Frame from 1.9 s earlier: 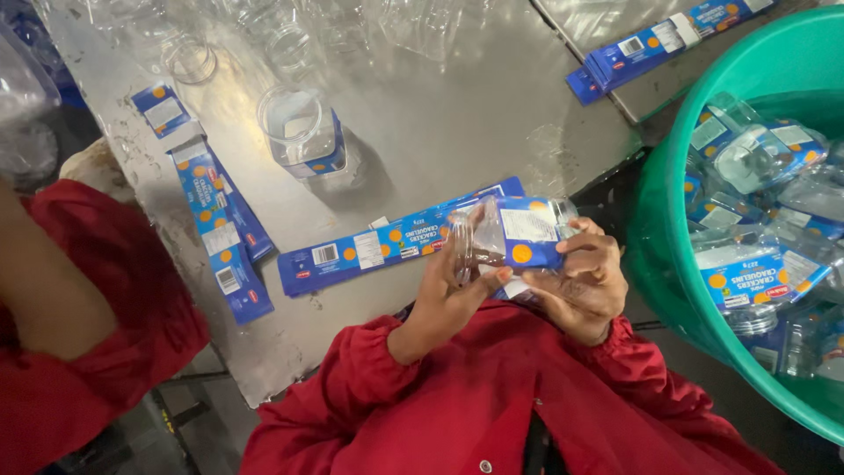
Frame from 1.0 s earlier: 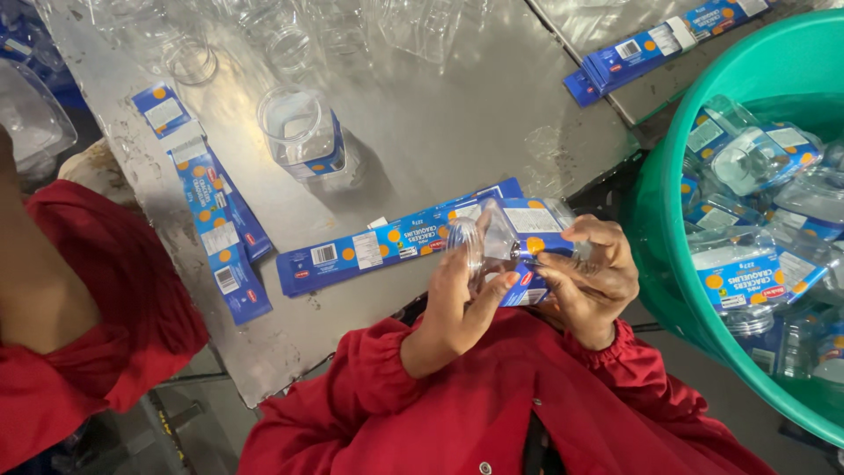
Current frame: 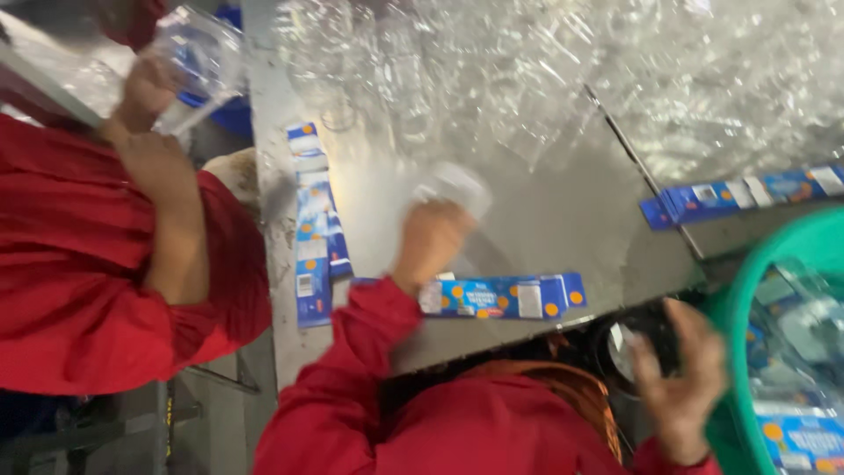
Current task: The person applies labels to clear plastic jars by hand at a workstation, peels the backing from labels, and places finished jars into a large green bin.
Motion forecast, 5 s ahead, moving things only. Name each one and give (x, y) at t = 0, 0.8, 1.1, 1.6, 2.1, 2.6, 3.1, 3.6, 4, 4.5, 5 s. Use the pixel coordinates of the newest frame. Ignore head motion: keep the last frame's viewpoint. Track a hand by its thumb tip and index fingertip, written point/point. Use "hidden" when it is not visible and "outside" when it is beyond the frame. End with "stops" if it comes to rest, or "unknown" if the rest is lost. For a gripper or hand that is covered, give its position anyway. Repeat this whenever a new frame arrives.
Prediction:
blue cracker label strip: hidden (463, 302) (454, 302) (591, 293) (470, 300) (507, 316) (570, 353) (559, 329) (533, 355) (545, 343) (530, 319)
left hand: (467, 225)/(465, 225) (511, 323)/(514, 282) (498, 315)/(510, 295) (530, 335)/(536, 300) (535, 361)/(539, 355) (540, 325)/(540, 321) (531, 318)/(528, 289) (494, 292)/(489, 290) (536, 356)/(538, 350) (540, 333)/(541, 327) (520, 294)/(521, 293)
right hand: (636, 339)/(671, 311) (683, 354)/(677, 343) (544, 314)/(544, 286) (639, 357)/(623, 349) (555, 360)/(564, 349) (616, 336)/(607, 330) (577, 362)/(570, 365) (627, 356)/(627, 350) (551, 364)/(560, 352) (635, 344)/(614, 352) (555, 368)/(577, 347)

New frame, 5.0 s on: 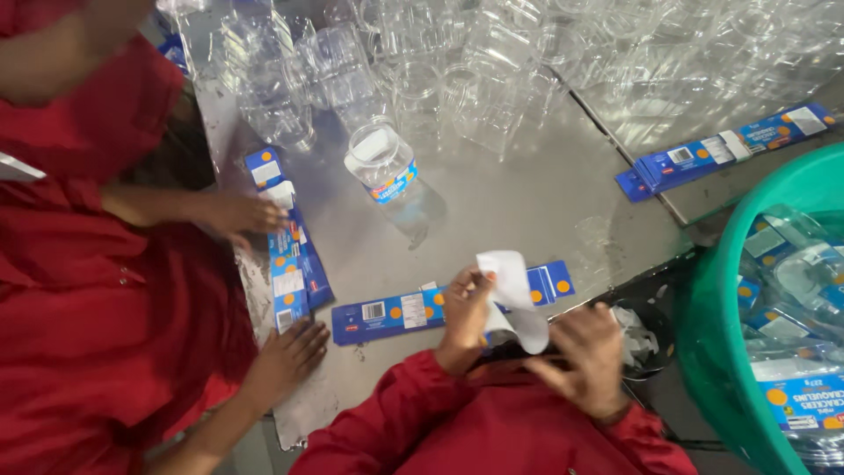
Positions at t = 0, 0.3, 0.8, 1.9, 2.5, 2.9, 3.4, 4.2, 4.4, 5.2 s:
clear plastic jar with blue label: (384, 168) (384, 168) (397, 196) (436, 267) (402, 235) (392, 241) stops
blue cracker label strip: (512, 301) (589, 335) (587, 331) (592, 322) (584, 321) (542, 351) (563, 320) (584, 369) (515, 368) (543, 301)
clear plastic jar: hidden hidden hidden hidden hidden hidden hidden (497, 352) (507, 352) (551, 299)
left hand: (496, 278)/(498, 275) (478, 256)/(465, 237) (391, 173)/(386, 172) (437, 265)/(432, 232) (428, 252)/(417, 219) (453, 294)/(437, 317) (472, 217)/(464, 191) (485, 357)/(508, 320) (495, 360)/(512, 327) (516, 287)/(516, 268)
right hand: (542, 349)/(559, 325) (604, 323)/(602, 314) (603, 327)/(603, 315) (612, 326)/(612, 312) (605, 318)/(600, 309) (566, 335)/(573, 333) (593, 310)/(591, 301) (599, 343)/(598, 338) (535, 347)/(541, 338) (595, 333)/(589, 321)

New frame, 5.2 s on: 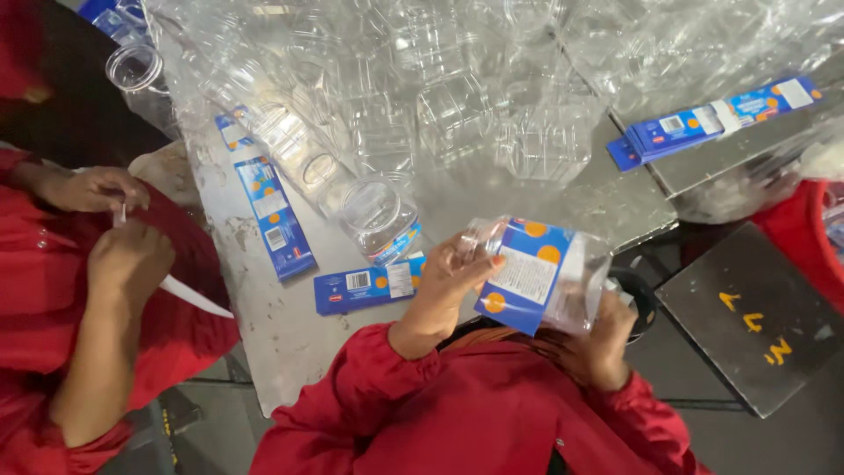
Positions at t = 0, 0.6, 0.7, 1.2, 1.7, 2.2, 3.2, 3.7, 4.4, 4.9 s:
clear plastic jar with blue label: (382, 223) (382, 223) (382, 223) (382, 223) (381, 204) (363, 162) (379, 174) stops
blue cracker label strip: (526, 274) (532, 284) (535, 283) (553, 296) (580, 233) (585, 186) (602, 198) stops
clear plastic jar: (534, 273) (521, 284) (523, 285) (521, 300) (615, 207) (616, 167) (632, 176) stops
blue cracker label strip: (415, 277) (415, 277) (415, 277) (415, 277) (415, 277) (415, 277) (415, 277) (415, 277) (558, 202) (528, 242)
left hand: (500, 261)/(499, 241) (505, 309)/(499, 262) (508, 317)/(494, 258) (549, 341)/(528, 282) (417, 224)/(346, 183) (387, 196)/(310, 150) (412, 229)/(406, 218) (452, 246)/(453, 241) (454, 259)/(451, 227) (499, 302)/(503, 300)
right hand: (574, 306)/(568, 294) (523, 340)/(528, 328) (526, 345)/(536, 331) (569, 300)/(588, 248) (578, 250)/(669, 197) (586, 207)/(660, 179) (603, 253)/(612, 237) (600, 248)/(600, 236) (634, 216)/(635, 212) (517, 303)/(518, 289)

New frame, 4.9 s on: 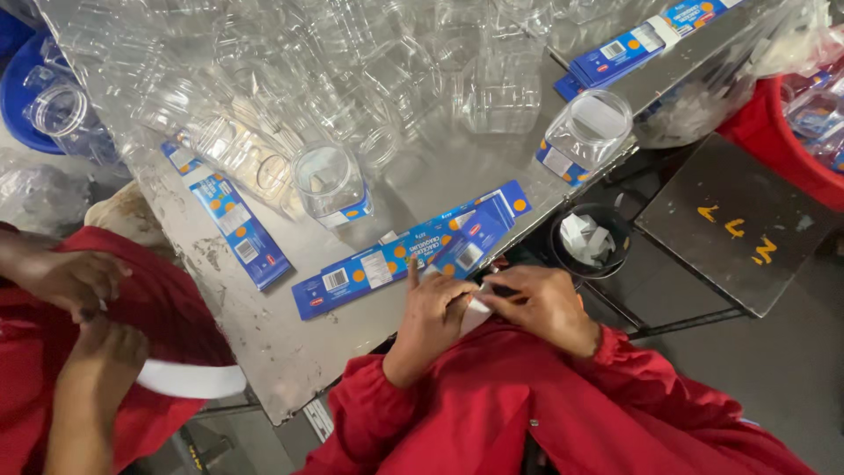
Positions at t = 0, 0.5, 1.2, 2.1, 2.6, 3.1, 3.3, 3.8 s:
blue cracker label strip: (472, 244) (447, 256) (434, 272) (451, 281) (420, 316) (496, 324) (471, 321) (467, 302)
left hand: (473, 299)/(476, 295) (460, 286)/(467, 277) (450, 301)/(451, 299) (435, 291)/(436, 274) (393, 314)/(391, 284) (484, 320)/(472, 309) (470, 307)/(471, 301) (453, 293)/(453, 289)
right hand: (492, 295)/(491, 282) (493, 280)/(493, 265) (490, 326)/(486, 281) (522, 280)/(517, 278) (490, 298)/(487, 288) (494, 305)/(491, 310) (485, 301)/(481, 292) (543, 243)/(527, 254)

